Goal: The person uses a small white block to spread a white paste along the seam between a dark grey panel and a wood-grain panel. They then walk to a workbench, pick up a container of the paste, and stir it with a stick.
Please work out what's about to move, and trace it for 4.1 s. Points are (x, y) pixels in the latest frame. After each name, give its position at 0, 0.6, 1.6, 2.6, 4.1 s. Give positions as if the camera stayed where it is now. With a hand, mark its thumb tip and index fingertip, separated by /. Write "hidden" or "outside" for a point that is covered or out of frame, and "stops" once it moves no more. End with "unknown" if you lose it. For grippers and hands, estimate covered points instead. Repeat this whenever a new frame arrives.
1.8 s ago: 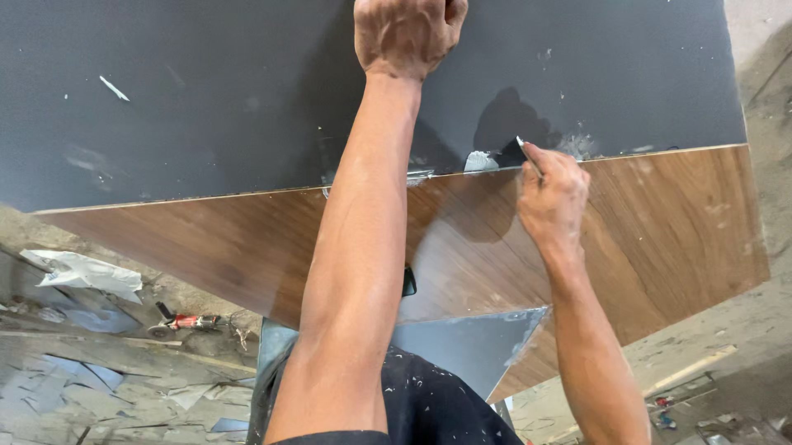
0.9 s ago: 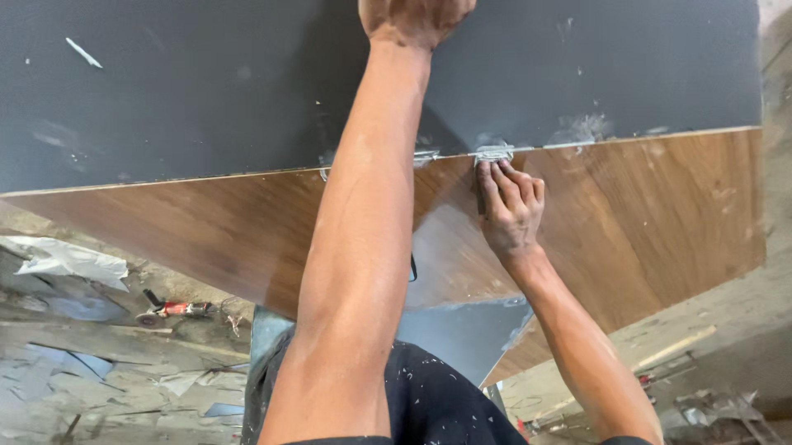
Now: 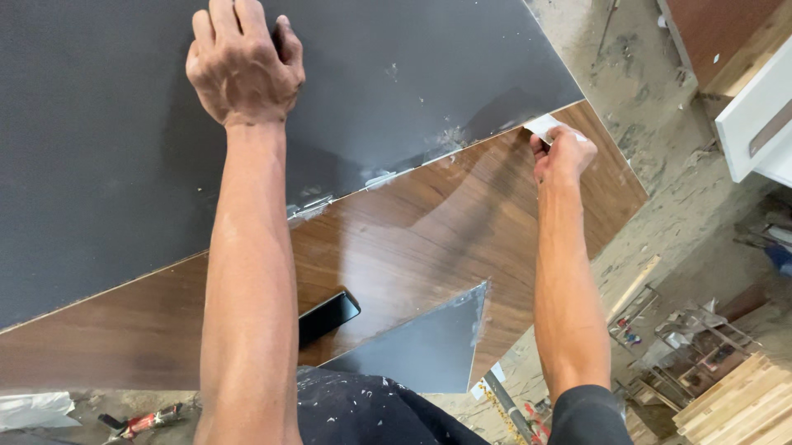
small putty scraper block with white paste: (544, 129) (523, 143) (427, 186) (271, 239) (316, 218)
left hand: (272, 27)/(250, 20) (302, 24)/(281, 29) (300, 30)/(283, 39) (284, 13)/(261, 18) (67, 108)/(74, 127)
right hand: (554, 124)/(555, 117) (527, 140)/(531, 133) (430, 187)/(432, 181) (268, 239)/(282, 226) (333, 233)/(308, 219)

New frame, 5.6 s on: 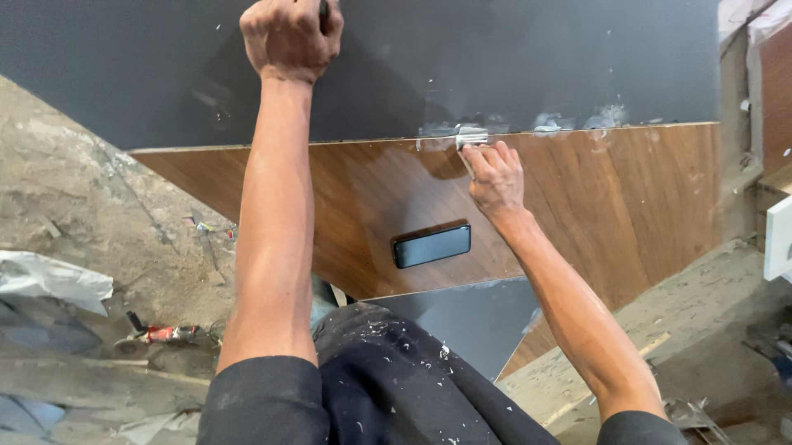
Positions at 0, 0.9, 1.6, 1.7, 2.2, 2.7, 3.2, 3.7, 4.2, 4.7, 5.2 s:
small putty scraper block with white paste: (471, 148) (465, 203) (414, 207) (409, 199) (385, 217) (386, 232) (365, 251) (383, 213) (387, 215) (372, 251) (397, 268)
left hand: outside/(316, 14) (347, 26)/(334, 37) (385, 198)/(389, 196) (375, 189)/(377, 186) (349, 151)/(383, 194) (359, 220)/(376, 210) (352, 222)/(361, 208) (354, 263)/(362, 253) (17, 277)/outside (354, 282)/(346, 244) (366, 290)/(380, 273)
right hand: (474, 163)/(465, 148) (471, 212)/(473, 194) (421, 212)/(429, 196) (418, 213)/(426, 194) (414, 216)/(398, 208) (419, 226)/(394, 216) (392, 251)/(369, 201) (407, 209)/(408, 173) (413, 217)/(405, 184) (405, 240)/(388, 202) (426, 262)/(400, 208)

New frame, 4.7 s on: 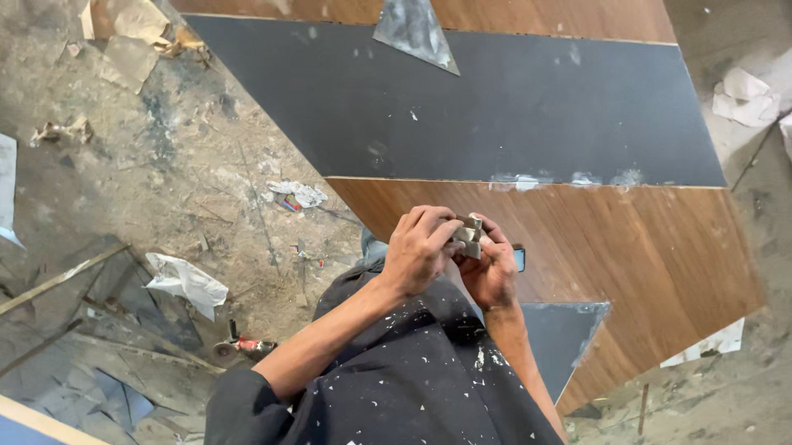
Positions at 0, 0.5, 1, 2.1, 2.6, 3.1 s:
small putty scraper block with white paste: (468, 236) (482, 247) (482, 235) (506, 239) (540, 272) (626, 246)
left hand: (460, 246)/(459, 222) (464, 256)/(473, 245) (447, 267)/(454, 256) (447, 256)/(457, 253) (236, 242)/(222, 234) (557, 90)/(552, 83)
right hand: (486, 236)/(476, 214) (500, 246)/(484, 216) (509, 243)/(499, 197) (528, 247)/(524, 216) (541, 275)/(548, 259) (629, 238)/(635, 234)

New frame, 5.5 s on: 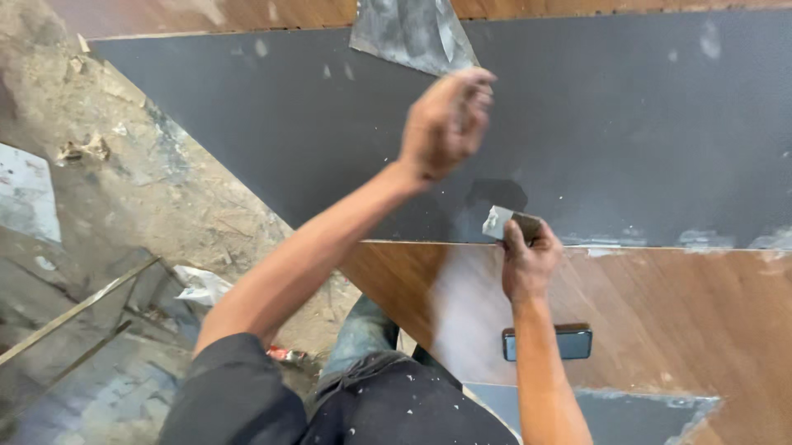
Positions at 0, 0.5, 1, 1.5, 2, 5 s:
small putty scraper block with white paste: (510, 225) (501, 35) (623, 270) (788, 308) (750, 262) (737, 277)
right hand: (506, 216)/(510, 213) (519, 38)/(522, 33) (623, 276)/(624, 263) (782, 306)/(789, 296) (750, 278)/(748, 252) (768, 276)/(769, 272)

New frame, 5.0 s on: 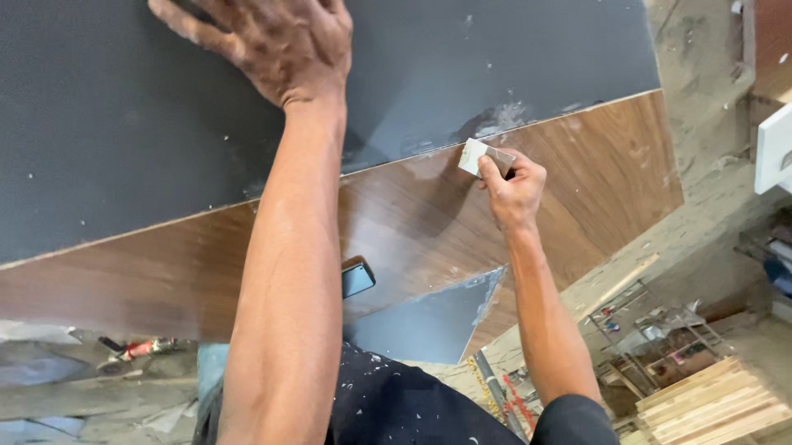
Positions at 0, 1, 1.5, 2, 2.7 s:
small putty scraper block with white paste: (484, 159) (474, 163) (537, 152) (497, 158) (488, 169)
right hand: (505, 153)/(506, 148) (472, 162)/(470, 164) (545, 150)/(542, 151) (500, 158)/(499, 161) (488, 172)/(491, 173)

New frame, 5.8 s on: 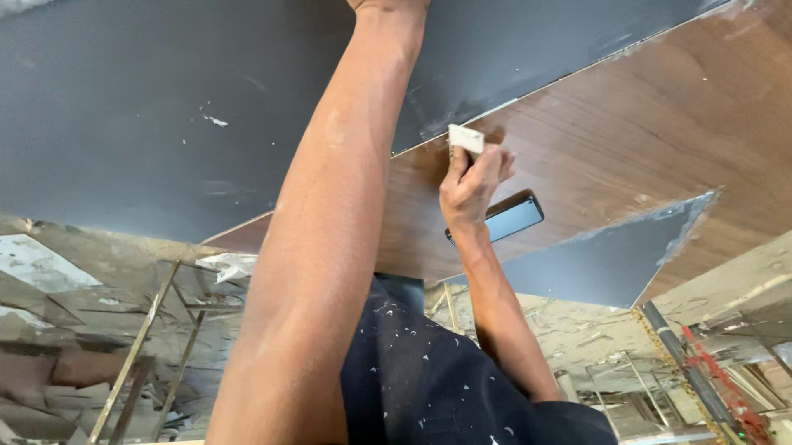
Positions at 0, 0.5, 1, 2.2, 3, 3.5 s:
small putty scraper block with white paste: (467, 143) (535, 120) (341, 226) (441, 380) hidden hidden
black smartphone: (501, 219) (501, 219) (501, 219) (511, 216) (432, 349) (84, 443)
right hand: (483, 132)/(505, 125) (479, 139)/(499, 132) (350, 213)/(355, 197) (460, 375)/(468, 368) (282, 375)/(288, 349) (84, 434)/(115, 393)

